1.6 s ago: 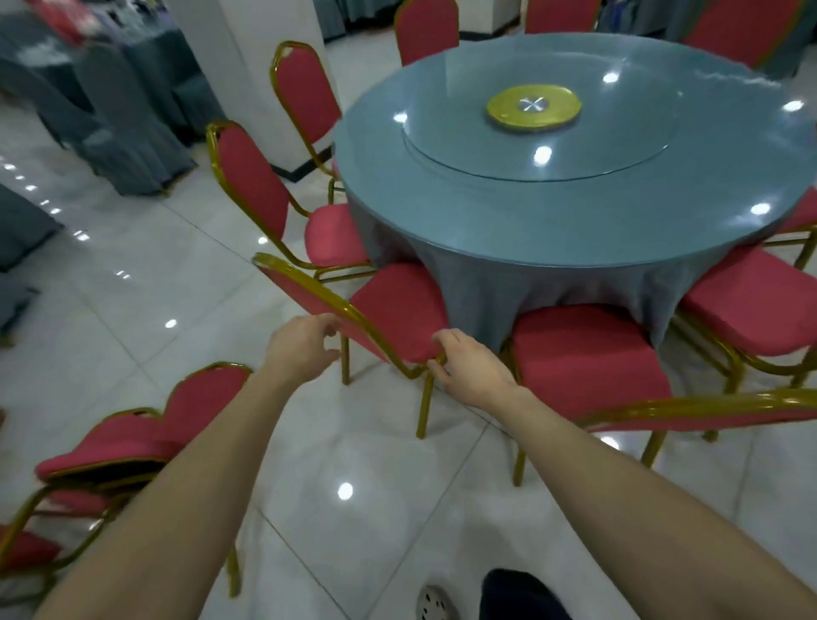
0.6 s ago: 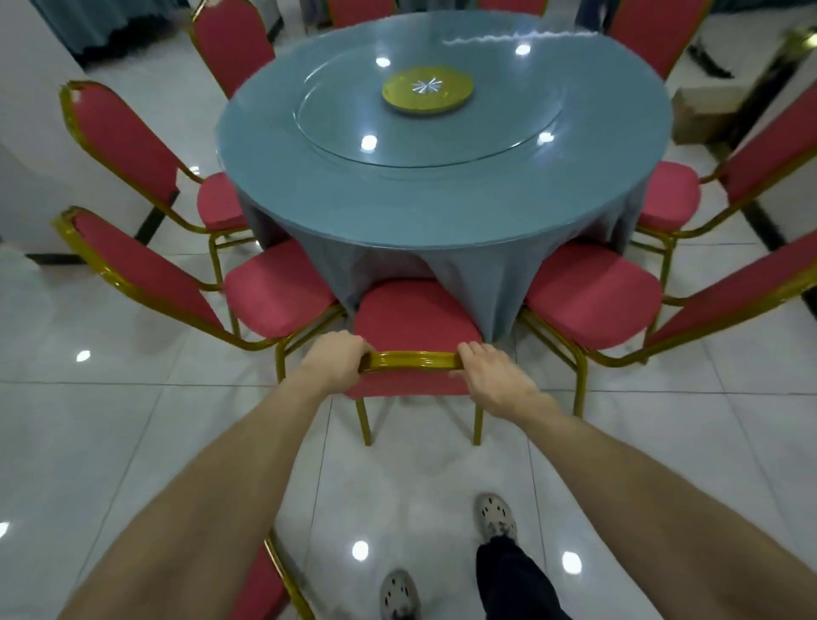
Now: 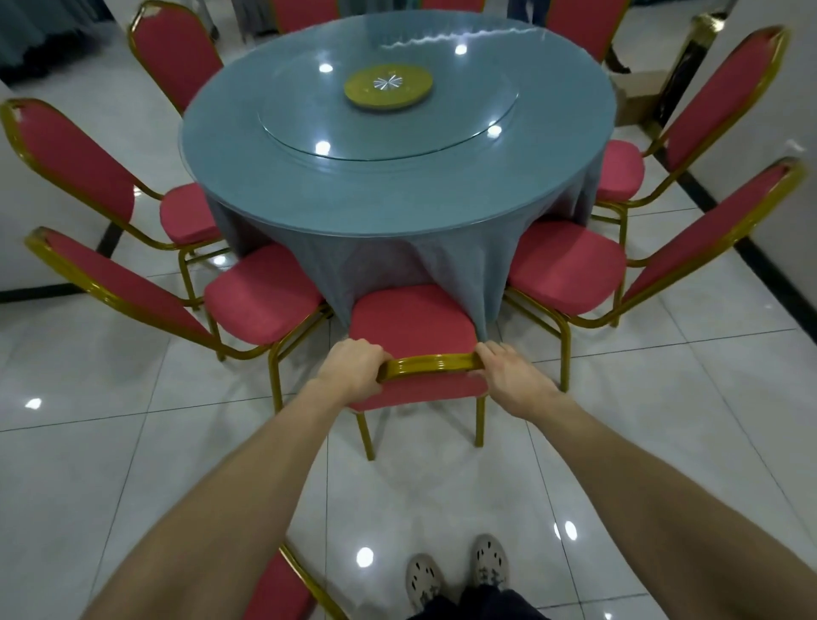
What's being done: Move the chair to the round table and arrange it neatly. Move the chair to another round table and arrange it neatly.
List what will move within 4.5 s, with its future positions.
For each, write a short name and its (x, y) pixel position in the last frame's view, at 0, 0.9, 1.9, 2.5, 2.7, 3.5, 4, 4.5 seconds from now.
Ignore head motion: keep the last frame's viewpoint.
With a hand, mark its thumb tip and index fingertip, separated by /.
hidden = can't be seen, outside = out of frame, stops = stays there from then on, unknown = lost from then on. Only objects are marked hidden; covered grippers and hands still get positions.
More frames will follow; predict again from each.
left hand: (376, 383)/(390, 375) (371, 366)/(385, 350) (196, 616)/(168, 606) outside outside outside unknown
right hand: (468, 368)/(478, 365) (462, 350)/(471, 347) (274, 490)/(267, 462) outside outside outside unknown

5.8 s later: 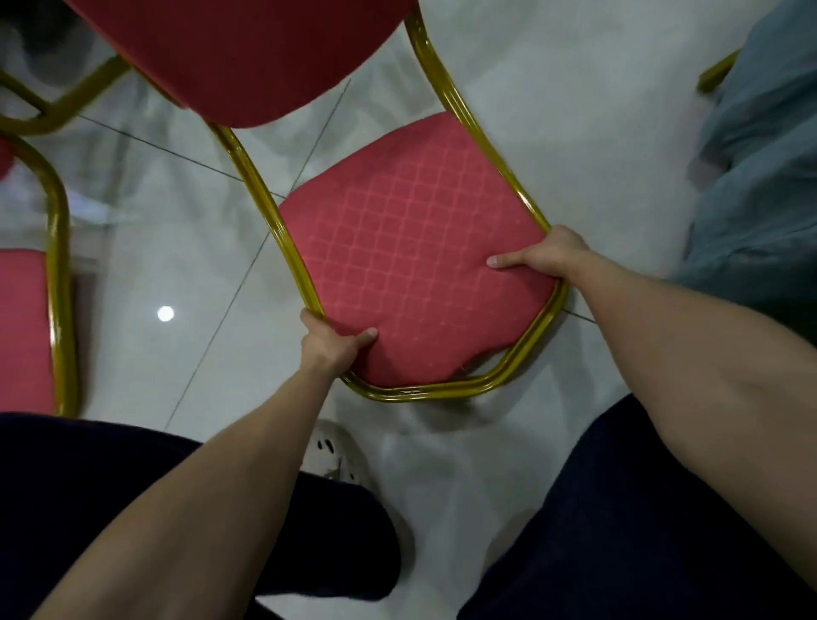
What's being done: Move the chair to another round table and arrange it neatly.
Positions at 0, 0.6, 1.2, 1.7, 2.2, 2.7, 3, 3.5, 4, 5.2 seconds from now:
red chair with gold frame: (357, 166) outside outside outside outside stops
red chair with gold frame: (25, 320) (25, 320) (25, 320) (25, 320) (25, 320) (25, 320) (25, 320) (25, 320) outside outside
right hand: (484, 263)/(527, 249) outside unknown

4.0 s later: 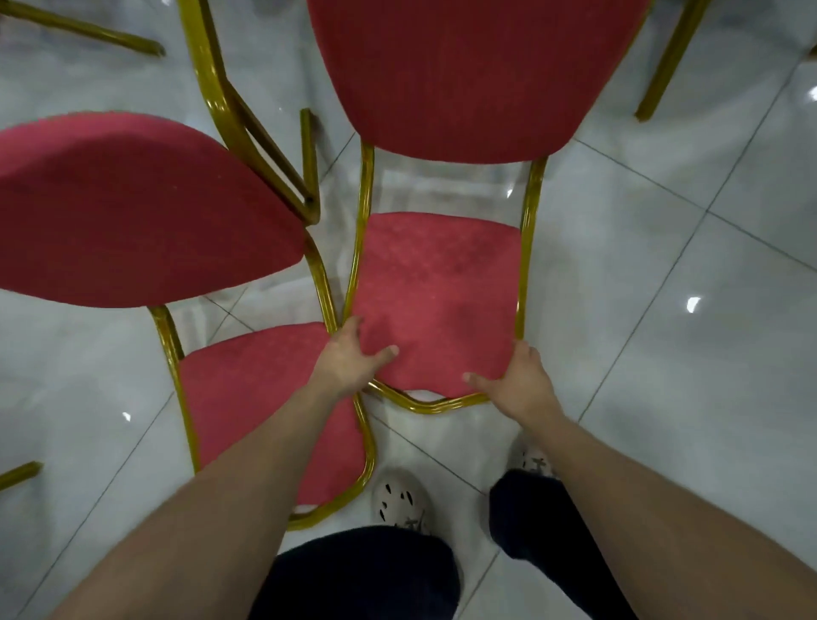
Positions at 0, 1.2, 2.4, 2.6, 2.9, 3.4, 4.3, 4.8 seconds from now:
red chair with gold frame: (453, 185) (498, 124) outside outside outside outside stops
red chair with gold frame: (204, 294) (204, 294) (204, 294) (204, 294) (204, 294) (204, 294) (242, 316) (287, 316)
left hand: (400, 347)/(364, 316) (423, 286)/(380, 227) unknown
right hand: (460, 377)/(508, 342) (667, 292)/(727, 253) unknown

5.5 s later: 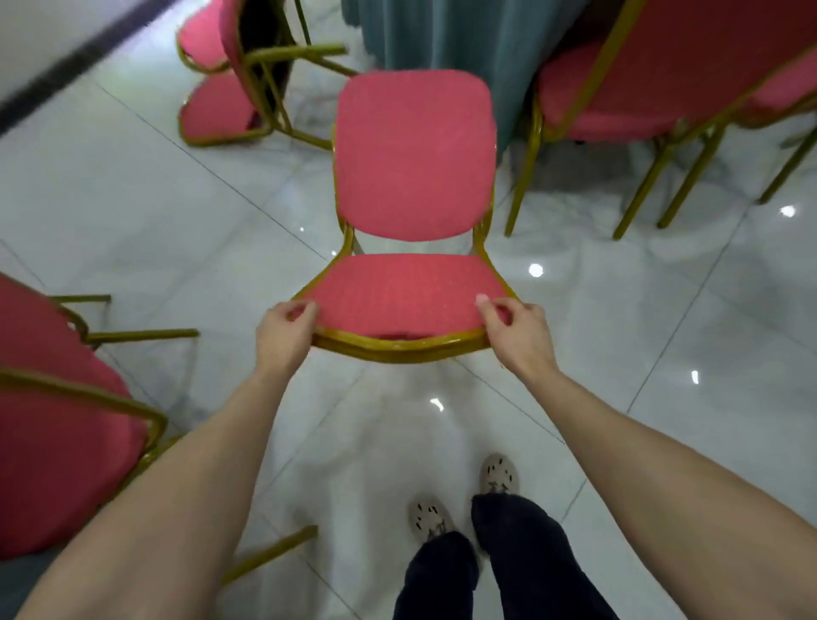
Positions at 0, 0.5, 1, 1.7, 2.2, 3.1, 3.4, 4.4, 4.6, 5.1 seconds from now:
red chair with gold frame: (412, 236) (412, 140) (422, 119) (408, 114) stops
red chair with gold frame: (249, 77) (249, 77) (249, 77) (249, 77) (249, 77) (249, 77) (249, 77) (228, 87) (193, 47) outside
left hand: (320, 303)/(323, 309) (333, 157)/(300, 100) (329, 78)/(321, 38) outside outside outside outside/(154, 4) (165, 64)/(192, 55) (124, 24)/(156, 20) outside
right hand: (479, 295)/(490, 301) (467, 148)/(482, 107) (470, 66)/(484, 35) outside outside outside (127, 31)/(142, 55) (158, 104)/(168, 133) (112, 69)/(128, 90) outside

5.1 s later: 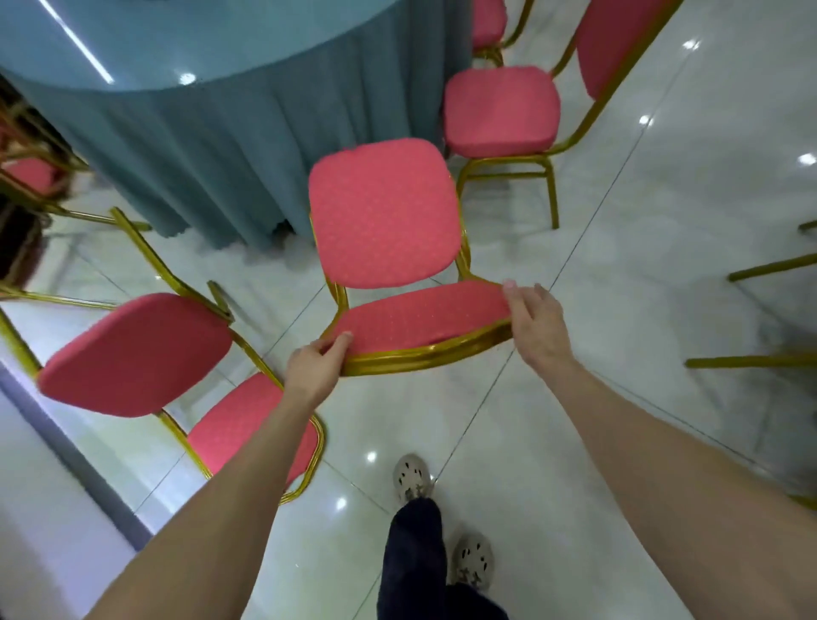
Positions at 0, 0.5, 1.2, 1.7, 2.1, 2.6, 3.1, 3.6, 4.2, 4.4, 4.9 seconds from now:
red chair with gold frame: (398, 262) (376, 186) (375, 175) (338, 196) stops
red chair with gold frame: (172, 377) (172, 377) (172, 377) (172, 377) (172, 377) (206, 396) (214, 393) (99, 363) (5, 276) (0, 258) (22, 248)
left hand: (348, 328)/(344, 342) (301, 170)/(308, 198) (287, 125)/(281, 148) (232, 366)/(225, 367) (153, 480)/(165, 486) (220, 473)/(208, 488) (239, 479)/(208, 489) (63, 476)/(53, 483) outside outside outside
right hand: (506, 278)/(498, 296) (415, 120)/(436, 153) (429, 98)/(429, 122) (226, 281)/(220, 265) (219, 435)/(233, 407) (270, 438)/(293, 407) (292, 433)/(314, 400) (174, 399)/(202, 373) (3, 257)/(42, 286) outside/(23, 251) (27, 293)/(32, 277)

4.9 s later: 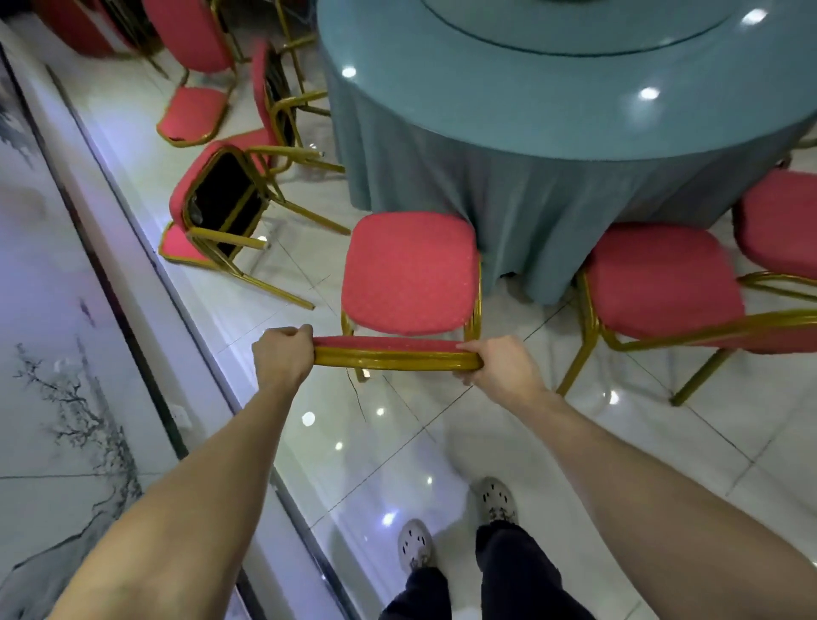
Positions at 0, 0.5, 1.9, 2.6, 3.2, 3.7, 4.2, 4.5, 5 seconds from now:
red chair with gold frame: (408, 300) (446, 279) (393, 212) (393, 212) (393, 212) (393, 212) (393, 212) (393, 212) hidden
left hand: (305, 332)/(309, 354) (348, 252)/(346, 263) (112, 115)/(122, 122) (106, 73)/(115, 77) (111, 49)/(119, 55) (114, 36)/(127, 40) (133, 15)/(147, 22) (142, 4)/(154, 12) (148, 41)/(160, 46)
right hand: (454, 371)/(451, 350) (491, 324)/(487, 321) (205, 121)/(220, 121) (204, 80)/(217, 82) (170, 60)/(193, 62) (154, 41)/(178, 47) (145, 27)/(167, 38) (131, 20)/(152, 35) (136, 61)/(154, 79)

